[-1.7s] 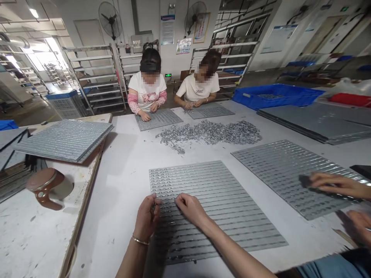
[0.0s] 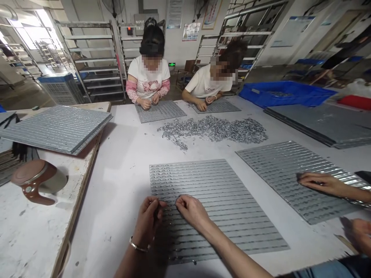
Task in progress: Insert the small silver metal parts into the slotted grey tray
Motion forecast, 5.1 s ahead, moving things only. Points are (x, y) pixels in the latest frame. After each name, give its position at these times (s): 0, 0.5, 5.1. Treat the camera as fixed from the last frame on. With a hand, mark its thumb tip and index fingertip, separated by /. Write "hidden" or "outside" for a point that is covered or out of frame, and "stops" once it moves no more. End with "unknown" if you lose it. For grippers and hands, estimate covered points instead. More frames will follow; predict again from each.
right hand: (180, 203)/(179, 208) (183, 196)/(185, 201) outside/(353, 194)

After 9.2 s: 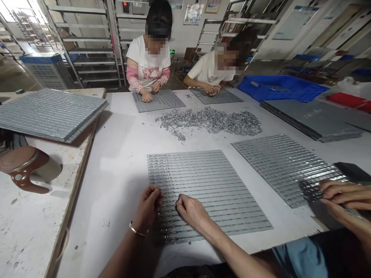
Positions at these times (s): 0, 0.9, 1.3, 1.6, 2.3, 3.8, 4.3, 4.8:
left hand: (162, 189)/(159, 194) (178, 206)/(176, 216) (180, 206)/(175, 211) (159, 187)/(158, 190) (183, 209)/(177, 212) unknown
right hand: (180, 202)/(179, 209) (182, 211)/(182, 221) (180, 205)/(183, 212) stops

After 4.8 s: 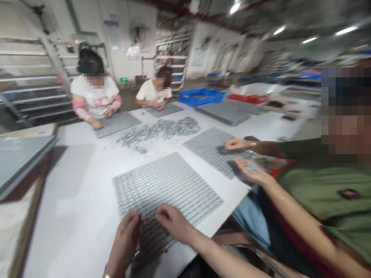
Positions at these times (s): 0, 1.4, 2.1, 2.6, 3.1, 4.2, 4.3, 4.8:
handful of small silver metal parts: hidden hidden (127, 232) (136, 237) (147, 242) hidden hidden hidden
right hand: (158, 219)/(157, 224) (152, 228)/(153, 234) (161, 241)/(161, 247) (160, 230)/(161, 238) (154, 234)/(153, 245) (163, 250)/(162, 258) (164, 248)/(162, 254) (155, 235)/(160, 240)

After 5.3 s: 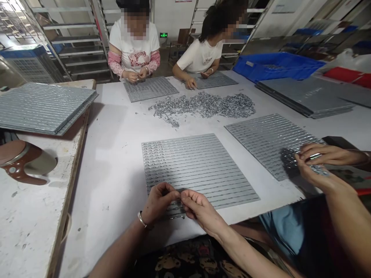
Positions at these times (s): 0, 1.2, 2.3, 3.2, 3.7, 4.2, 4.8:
handful of small silver metal parts: hidden hidden (147, 140) (158, 142) (159, 142) (160, 144) (157, 144)
left hand: (179, 191)/(173, 195) (173, 168)/(167, 172) (148, 135)/(146, 134) (148, 131)/(158, 132) (156, 131)/(164, 134) (162, 138)/(162, 135) (151, 131)/(151, 135)
right hand: (180, 195)/(184, 204) (171, 170)/(170, 172) (165, 142)/(163, 145) (162, 140)/(156, 141) (162, 143)/(158, 145) (165, 137)/(162, 139) (163, 143)/(164, 148)

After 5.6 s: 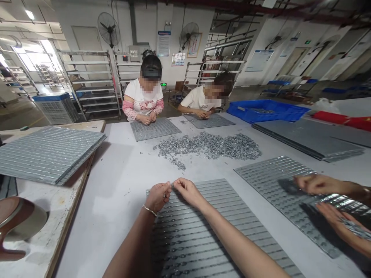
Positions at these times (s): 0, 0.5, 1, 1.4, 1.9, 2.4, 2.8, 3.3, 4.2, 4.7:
left hand: (170, 182)/(167, 187) (165, 185)/(162, 181) (168, 179)/(175, 186) (165, 182)/(164, 182) (162, 182)/(162, 181) (163, 182)/(162, 181) (162, 180)/(163, 180) (161, 173)/(171, 174) (143, 174)/(141, 175) (139, 173)/(138, 176)
right hand: (174, 184)/(175, 190) (176, 193)/(176, 196) (173, 191)/(174, 197) (175, 191)/(174, 192) (177, 198)/(174, 201) (175, 197)/(173, 202) (180, 198)/(173, 195) (173, 193)/(171, 197) (175, 200)/(176, 201) (179, 197)/(180, 202)

